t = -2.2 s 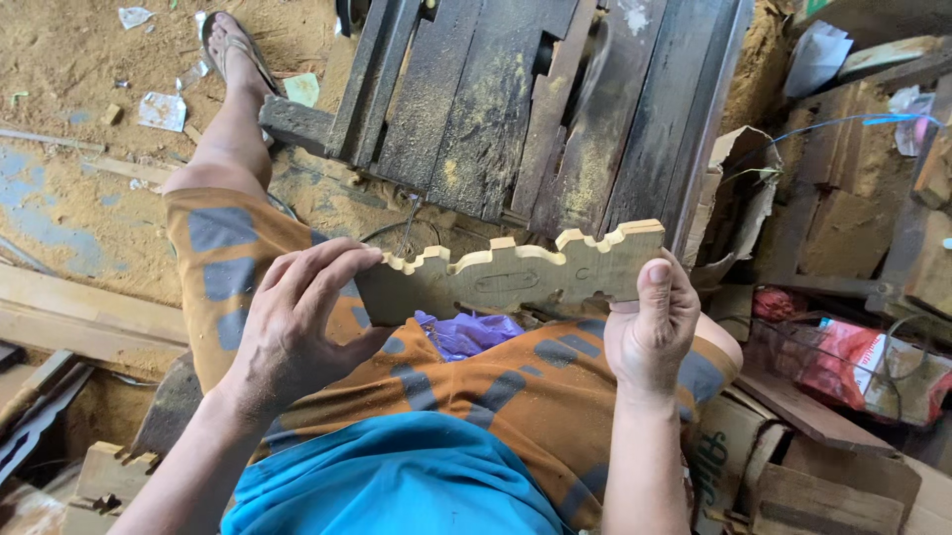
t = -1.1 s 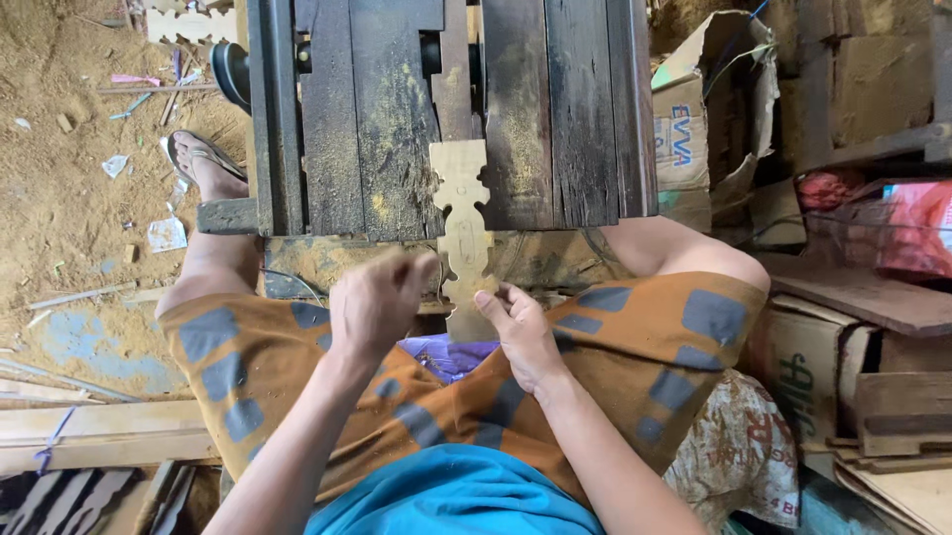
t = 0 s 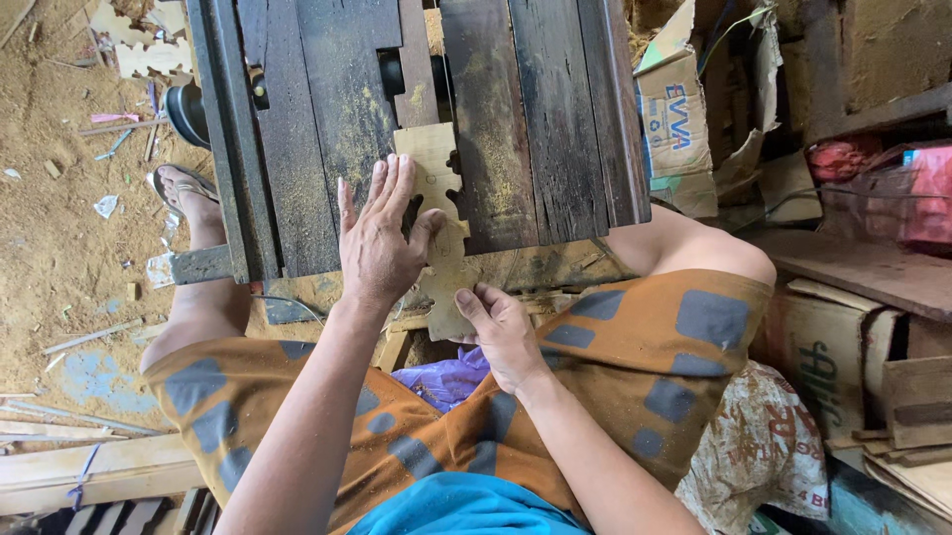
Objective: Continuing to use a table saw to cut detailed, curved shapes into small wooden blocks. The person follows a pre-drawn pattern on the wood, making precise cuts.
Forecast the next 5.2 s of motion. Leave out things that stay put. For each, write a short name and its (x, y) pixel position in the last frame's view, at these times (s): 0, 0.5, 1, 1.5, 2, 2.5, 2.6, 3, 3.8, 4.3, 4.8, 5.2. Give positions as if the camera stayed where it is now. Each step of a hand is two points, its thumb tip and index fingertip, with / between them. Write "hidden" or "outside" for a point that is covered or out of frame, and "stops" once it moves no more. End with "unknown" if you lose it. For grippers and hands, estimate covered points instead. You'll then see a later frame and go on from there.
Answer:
flat wooden piece with scalloped edges and drawn pattern: (442, 233) (440, 227) (441, 224) (439, 219) (438, 211) (437, 204) (436, 202) (434, 190) (434, 176) (433, 170) (434, 164) (428, 156)
left hand: (445, 212)/(408, 158) (443, 204)/(409, 151) (445, 201)/(409, 148) (445, 195)/(408, 142) (443, 185)/(407, 133) (441, 176)/(403, 124) (441, 174)/(404, 121) (440, 164)/(398, 118) (438, 154)/(402, 109) (436, 147)/(402, 104) (437, 141)/(399, 98) (428, 166)/(398, 132)
right hand: (452, 288)/(449, 295) (453, 282)/(450, 290) (454, 279)/(449, 284) (451, 274)/(447, 277) (452, 268)/(448, 274) (450, 261)/(446, 266) (452, 261)/(448, 266) (458, 280)/(455, 277) (458, 266)/(454, 262) (459, 260)/(455, 265) (466, 260)/(486, 229) (458, 257)/(471, 224)

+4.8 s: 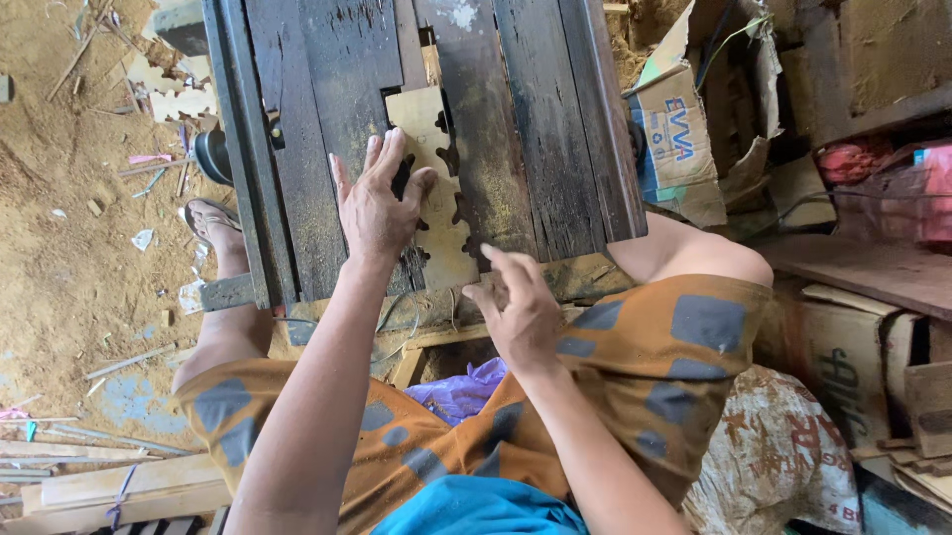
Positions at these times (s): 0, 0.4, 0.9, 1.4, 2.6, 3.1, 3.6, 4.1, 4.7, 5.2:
flat wooden piece with scalloped edges and drawn pattern: (434, 190) (429, 183) (429, 169) (430, 161) (428, 149) (402, 190) (298, 301) (319, 319) (465, 308) (502, 287)
left hand: (437, 169)/(401, 131) (430, 192)/(402, 162) (429, 177)/(405, 149) (429, 169)/(405, 141) (426, 157)/(403, 129) (389, 194)/(370, 179) (317, 325)/(291, 298) (326, 348)/(298, 324) (393, 387)/(390, 363) (506, 383)/(494, 366)
right hand: (467, 279)/(485, 249) (460, 277)/(471, 245) (456, 266)/(466, 235) (457, 256)/(467, 228) (457, 242)/(466, 214) (442, 283)/(449, 247) (422, 366)/(429, 338) (447, 363)/(466, 320) (542, 239)/(561, 215) (482, 213)/(492, 193)

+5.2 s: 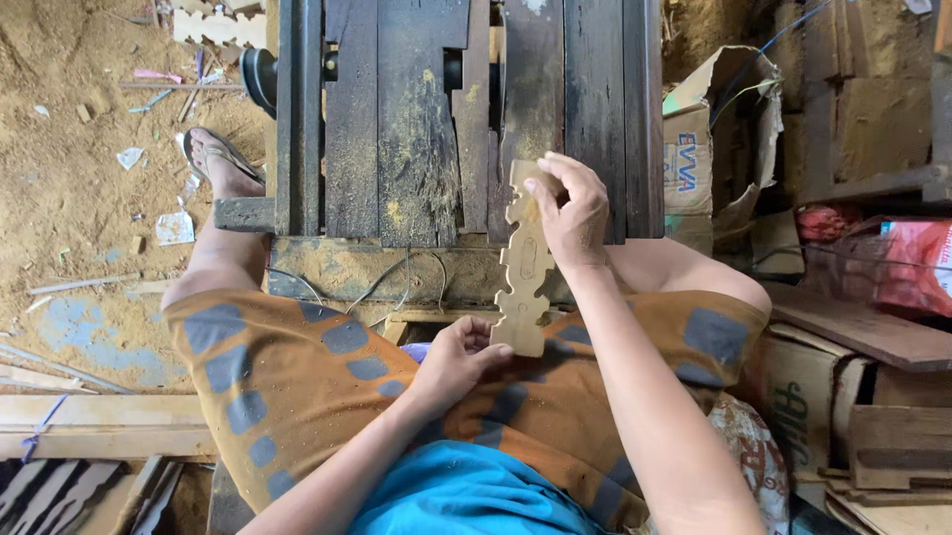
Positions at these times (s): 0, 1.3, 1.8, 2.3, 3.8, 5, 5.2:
flat wooden piece with scalloped edges and drawn pattern: (527, 257) (528, 220) (530, 216) (530, 214) (532, 209) (530, 198) (531, 194)
left hand: (512, 350)/(500, 335) (504, 321)/(510, 288) (500, 319)/(510, 285) (496, 316)/(508, 283) (501, 312)/(513, 277) (505, 298)/(515, 264) (502, 296)/(515, 263)
right hand: (524, 181)/(537, 166) (530, 140)/(528, 127) (531, 136)/(528, 124) (532, 132)/(528, 119) (531, 124)/(528, 112) (530, 112)/(526, 101) (530, 110)/(526, 99)

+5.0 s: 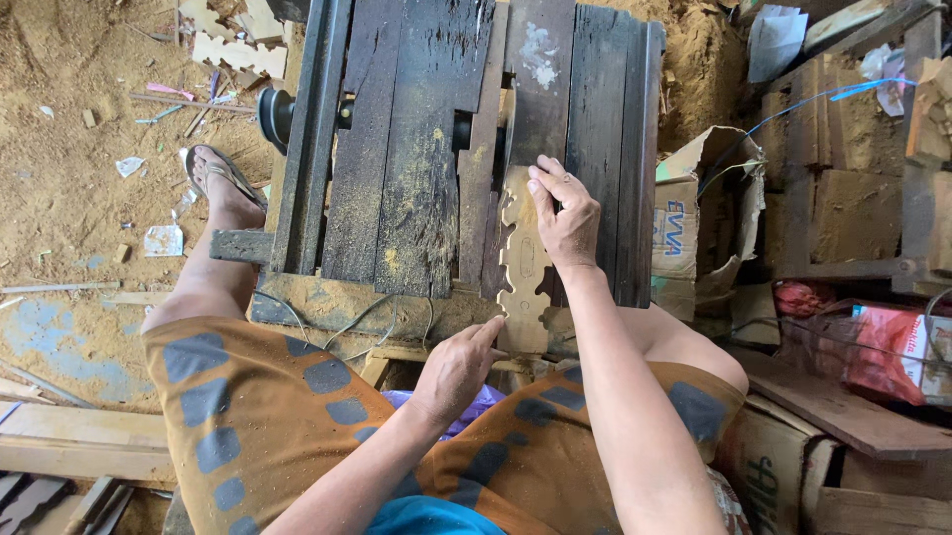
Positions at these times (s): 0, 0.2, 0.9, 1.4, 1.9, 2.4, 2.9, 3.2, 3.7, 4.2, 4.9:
flat wooden piece with scalloped edges and drawn pattern: (524, 259) (524, 255) (525, 243) (527, 241) (527, 237) (529, 234) (528, 232) (526, 229) (527, 226) (528, 215) (545, 305)
left hand: (490, 352)/(503, 320) (488, 350)/(503, 319) (497, 338)/(504, 308) (490, 332)/(503, 305) (485, 329)/(500, 300) (489, 327)/(503, 298) (487, 326)/(504, 296) (488, 321)/(503, 294) (489, 315)/(504, 291) (491, 303)/(505, 278) (431, 366)/(457, 341)
right hand: (531, 180)/(528, 168) (531, 178)/(528, 166) (532, 166)/(529, 153) (534, 163)/(530, 151) (534, 162)/(531, 148) (535, 157)/(532, 144) (535, 155)/(533, 143) (534, 153)/(533, 141) (535, 148)/(533, 136) (534, 139)/(534, 126) (630, 247)/(651, 216)

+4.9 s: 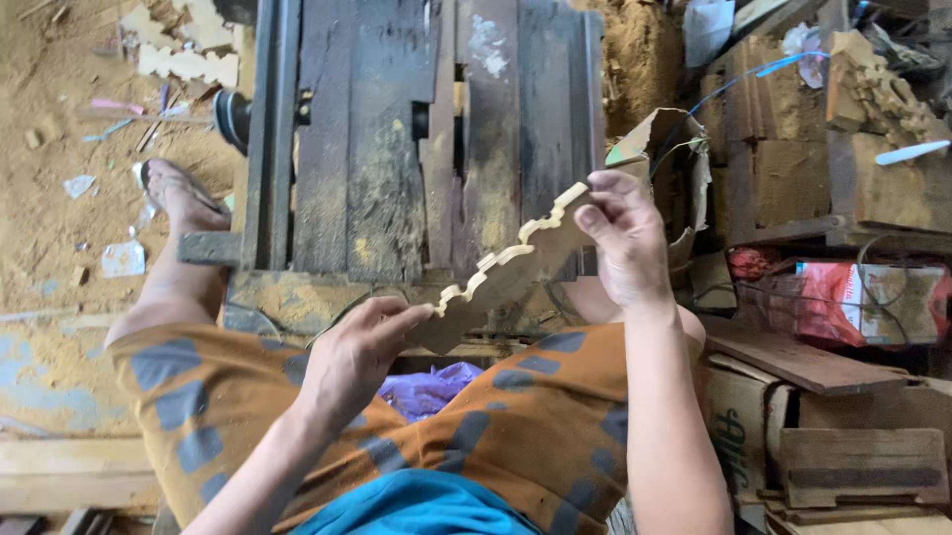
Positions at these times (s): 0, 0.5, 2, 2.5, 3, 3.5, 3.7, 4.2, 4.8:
flat wooden piece with scalloped edges and drawn pattern: (509, 270) (516, 291) (425, 285) (431, 264) (435, 259) (436, 257) stops
left hand: (407, 340)/(429, 312) (419, 350)/(402, 286) (435, 268)/(409, 223) (438, 249)/(421, 201) (442, 241)/(426, 194) (444, 238)/(427, 191) stops
right hand: (581, 210)/(597, 180) (623, 286)/(637, 258) (428, 356)/(437, 343) (428, 326)/(430, 313) (433, 319)/(433, 304) (435, 316)/(434, 301) stops

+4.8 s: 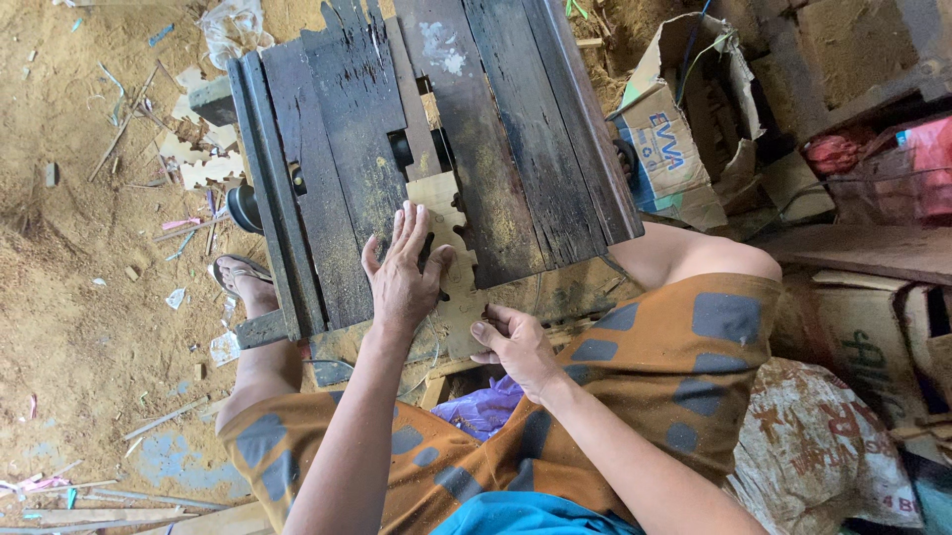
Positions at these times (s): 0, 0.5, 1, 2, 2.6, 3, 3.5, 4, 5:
flat wooden piece with scalloped edges and drawn pattern: (452, 266) (454, 271) (452, 267) (452, 261) (452, 251) (449, 243) (417, 264) (405, 281) (376, 349)
left hand: (451, 248)/(424, 206) (454, 254)/(426, 212) (451, 250)/(425, 207) (452, 244)/(423, 203) (452, 235)/(423, 193) (449, 224)/(419, 184) (401, 247)/(352, 219) (365, 254)/(341, 234) (366, 329)/(335, 319)
right hand: (467, 325)/(466, 309) (470, 330)/(468, 312) (469, 326)/(468, 308) (468, 319)/(465, 304) (467, 310)/(466, 291) (467, 308)/(473, 309) (469, 340)/(477, 348) (470, 347)/(473, 326) (430, 397)/(407, 355)

